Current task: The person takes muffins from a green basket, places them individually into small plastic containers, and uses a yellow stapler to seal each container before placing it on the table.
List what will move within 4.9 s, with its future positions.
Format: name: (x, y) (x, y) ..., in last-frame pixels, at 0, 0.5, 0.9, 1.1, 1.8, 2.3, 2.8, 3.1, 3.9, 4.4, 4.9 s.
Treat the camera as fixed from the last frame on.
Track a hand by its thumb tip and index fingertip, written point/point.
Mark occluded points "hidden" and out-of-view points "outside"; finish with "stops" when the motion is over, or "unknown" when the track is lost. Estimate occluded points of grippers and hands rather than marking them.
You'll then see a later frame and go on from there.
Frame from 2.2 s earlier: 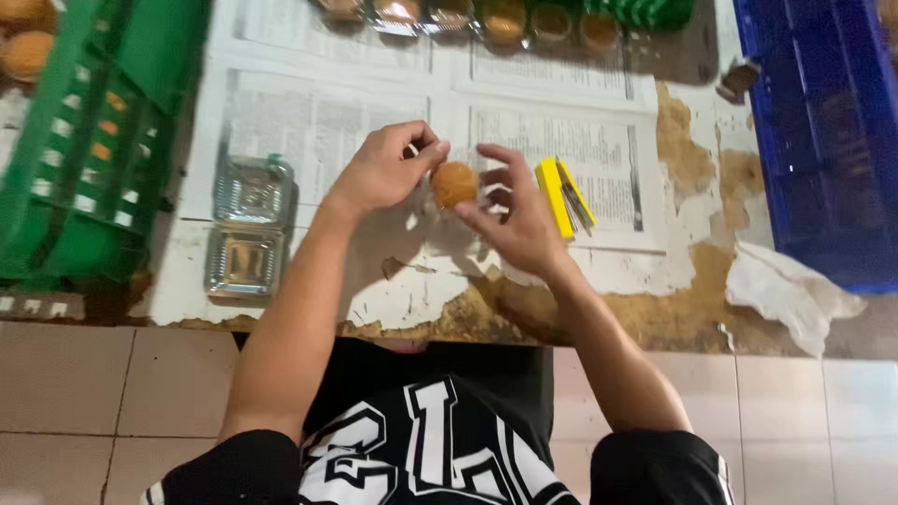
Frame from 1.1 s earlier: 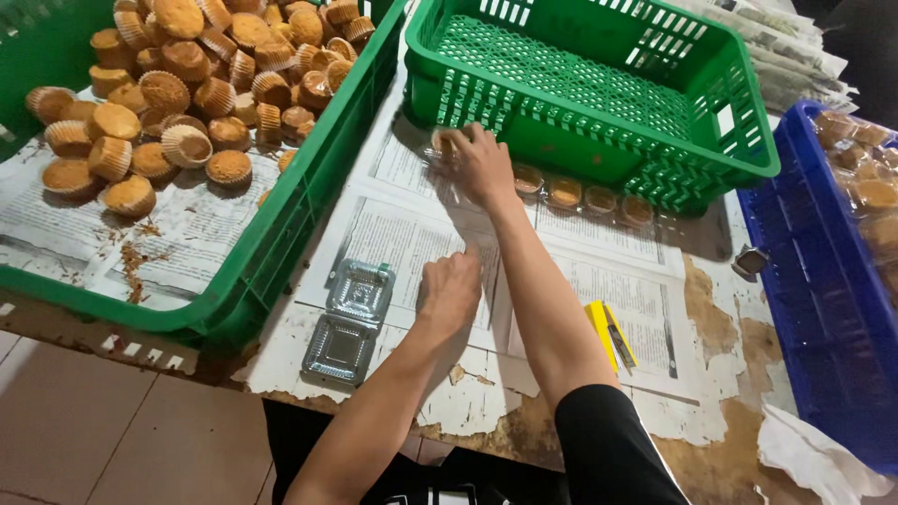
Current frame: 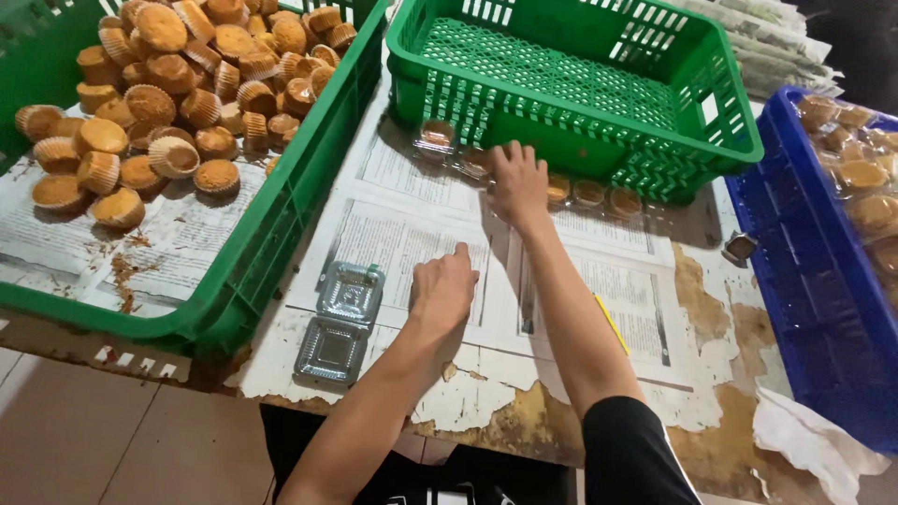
muffin in paper cup: (118, 209) (118, 209) (118, 209) (118, 209) (118, 209) (118, 209) (118, 209) (118, 209) hidden hidden (411, 313)
left hand: (474, 275)/(459, 264) (476, 275)/(460, 264) (475, 270)/(456, 258) (475, 271)/(456, 260) (477, 274)/(455, 262) (477, 269)/(480, 259) (151, 135)/(133, 127) (93, 156)/(92, 156) (147, 202)/(114, 192) (131, 202)/(84, 183) (406, 329)/(405, 265)
right hand: (486, 189)/(491, 167) (512, 232)/(509, 211) (465, 213)/(475, 184) (485, 210)/(504, 194) (569, 240)/(590, 214) (552, 287)/(548, 261) (527, 309)/(522, 292) (524, 313)/(520, 295) (527, 315)/(522, 293) (524, 300)/(519, 278) (463, 310)/(451, 281)

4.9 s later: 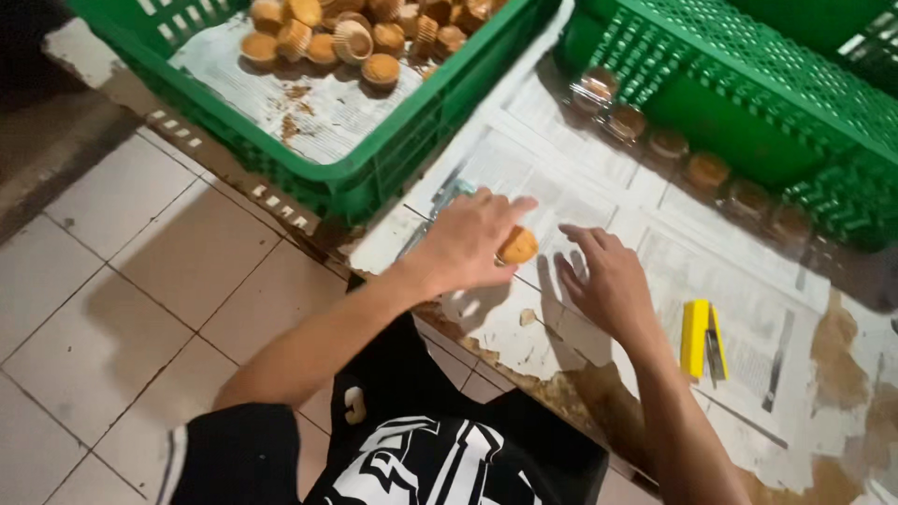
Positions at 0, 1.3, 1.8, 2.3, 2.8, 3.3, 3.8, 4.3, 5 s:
clear plastic clamshell container: hidden (456, 226) (455, 232) (451, 237) (449, 241) (447, 240) (470, 241) (484, 270) (512, 338)
left hand: (505, 260)/(528, 197) (446, 197)/(438, 192) (451, 195)/(440, 194) (454, 198)/(445, 191) (459, 204)/(452, 187) (454, 195)/(454, 185) (461, 203)/(457, 209) (470, 256)/(461, 237) (500, 342)/(500, 293)
right hand: (565, 264)/(564, 232) (488, 205)/(488, 194) (490, 200)/(493, 195) (481, 197)/(488, 189) (478, 198)/(479, 183) (481, 195)/(481, 188) (451, 234)/(458, 216) (469, 279)/(469, 259) (514, 361)/(505, 340)

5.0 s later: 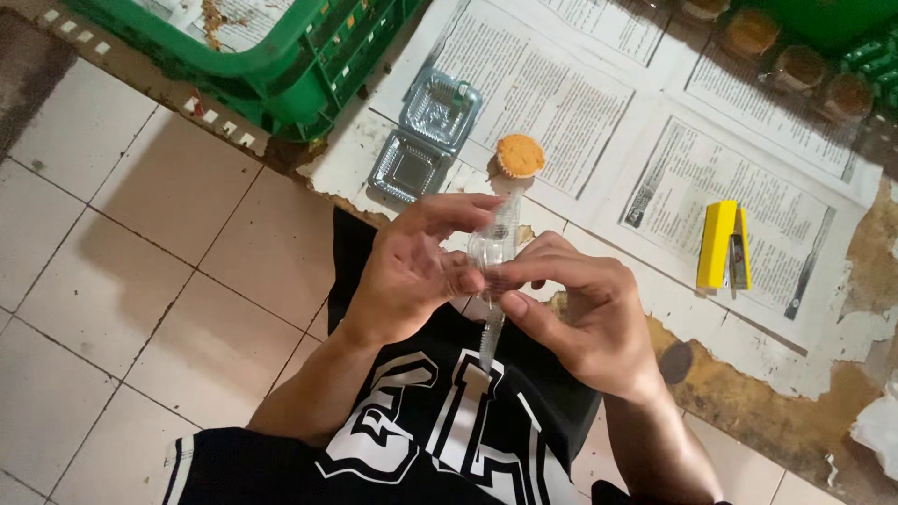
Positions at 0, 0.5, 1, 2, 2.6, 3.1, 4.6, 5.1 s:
muffin in paper cup: (519, 157) (519, 157) (519, 157) (519, 157) (516, 164) (502, 233) (543, 281) (549, 294)
clear plastic clamshell container: (498, 274) (548, 237) (559, 222) (456, 231) (448, 242) (465, 276) (535, 286) (542, 297)
clear plastic clamshell container: (487, 260) (448, 226) (429, 139) (423, 144) stops
left hand: (482, 280)/(483, 218) (430, 168)/(442, 130) (414, 77)/(434, 69) (444, 171)/(471, 154) (423, 179)/(466, 177) (446, 205)/(487, 204) (496, 261)/(535, 245) (509, 301)/(536, 271)
right hand: (501, 301)/(490, 277) (582, 228)/(572, 221) (609, 215)/(598, 212) (531, 169)/(532, 137) (505, 192)/(522, 121) (501, 258)/(517, 175) (551, 313)/(577, 302) (556, 306)/(596, 281)

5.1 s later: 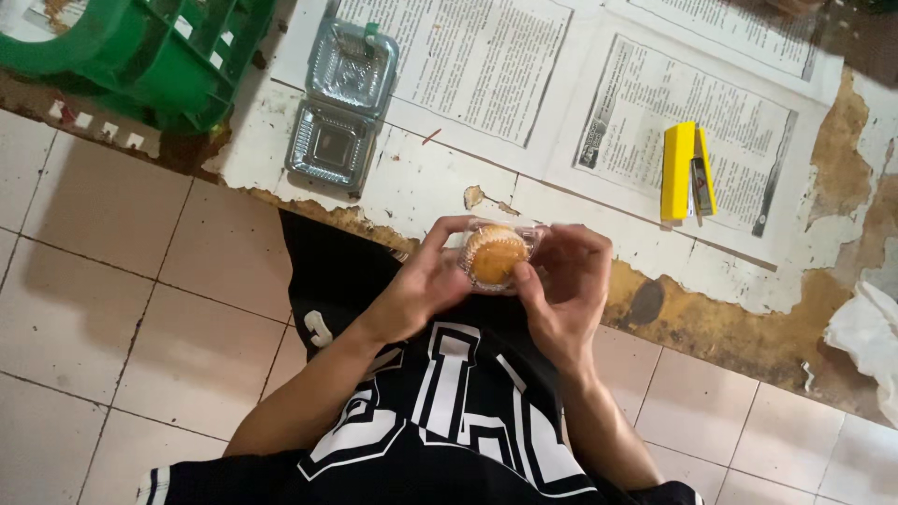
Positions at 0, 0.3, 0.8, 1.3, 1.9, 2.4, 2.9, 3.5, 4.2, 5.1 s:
muffin in paper cup: (495, 257) (480, 257) (476, 266) (470, 270) (465, 278) (466, 280) (459, 282) (465, 283) (460, 282) (502, 277)
clear plastic clamshell container: (497, 257) (481, 258) (476, 268) (470, 272) (465, 279) (466, 279) (461, 279) (466, 280) (463, 282) (505, 278)
yellow stapler: (686, 171) (686, 171) (686, 171) (686, 171) (686, 171) (686, 171) (686, 171) (686, 200) (568, 278) (620, 273)
left hand: (459, 268)/(488, 228) (479, 282)/(479, 230) (478, 281)/(478, 240) (477, 282)/(474, 250) (483, 287)/(476, 246) (482, 274)/(485, 244) (469, 257)/(472, 244) (473, 260)/(476, 248) (491, 279)/(489, 258) (541, 286)/(542, 260)
right hand: (512, 263)/(551, 230) (502, 270)/(526, 234) (494, 273)/(510, 255) (494, 280)/(512, 259) (496, 272)/(497, 270) (496, 271)/(496, 271) (581, 225)/(587, 217) (641, 225)/(653, 186) (552, 308)/(558, 225) (573, 299)/(591, 245)

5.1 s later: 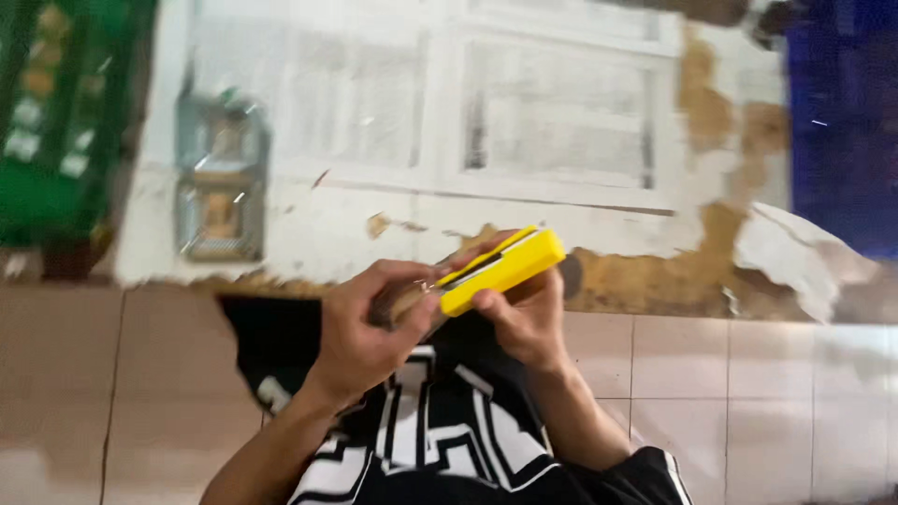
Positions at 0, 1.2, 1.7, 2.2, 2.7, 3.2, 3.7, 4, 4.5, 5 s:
muffin in paper cup: (407, 302) (489, 273) (425, 282) (429, 248) (418, 171) outside outside outside stops
clear plastic clamshell container: (408, 302) (489, 276) (424, 282) (428, 245) (423, 174) outside outside outside outside outside
yellow stapler: (500, 269) (626, 262) (527, 221) (445, 250) stops
left hand: (444, 300)/(438, 275) (524, 306)/(515, 240) (454, 270)/(443, 262) (445, 226)/(427, 217) (387, 186)/(379, 179) (389, 242)/(380, 236) (393, 243)/(380, 244) (393, 239)/(382, 243) (389, 242)/(379, 246) (382, 259)/(376, 258)
right hand: (474, 303)/(484, 246) (554, 274)/(572, 224) (489, 240)/(521, 191) (409, 288)/(432, 208) (432, 198)/(457, 145) outside outside outside outside (376, 182)/(359, 157)

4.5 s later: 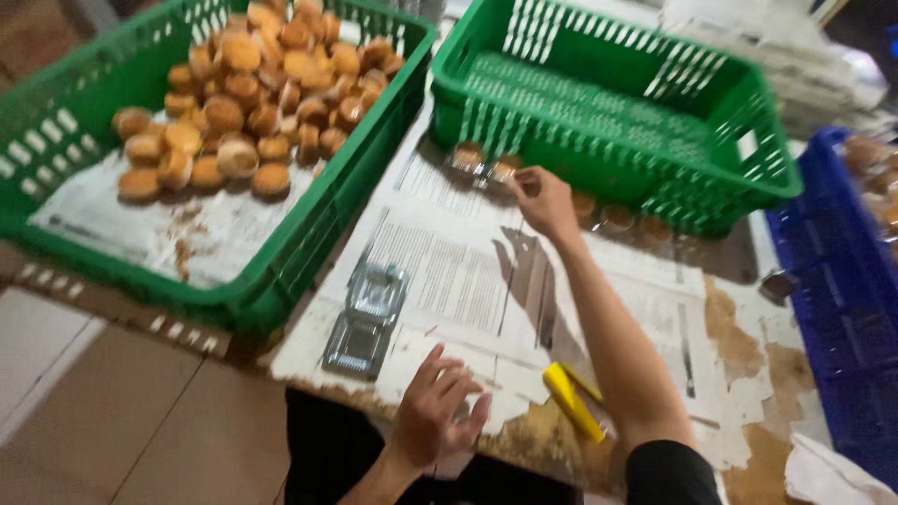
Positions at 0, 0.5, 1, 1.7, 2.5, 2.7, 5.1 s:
clear plastic clamshell container: (368, 317) (368, 317) (370, 317) (371, 318) (475, 358) (466, 368) hidden
muffin in paper cup: (271, 180) (271, 180) (271, 180) (271, 180) (271, 180) (271, 180) (264, 137)
left hand: (487, 393)/(478, 395) (476, 407)/(471, 405) (349, 328)/(335, 322) (341, 326)/(333, 328) (457, 379)/(445, 372) (448, 363)/(442, 368) (276, 161)/(259, 124)
right hand: (509, 186)/(516, 183) (476, 346)/(467, 326) (479, 353)/(474, 341) (483, 354)/(479, 342) (496, 338)/(497, 337) (488, 347)/(491, 352) unknown

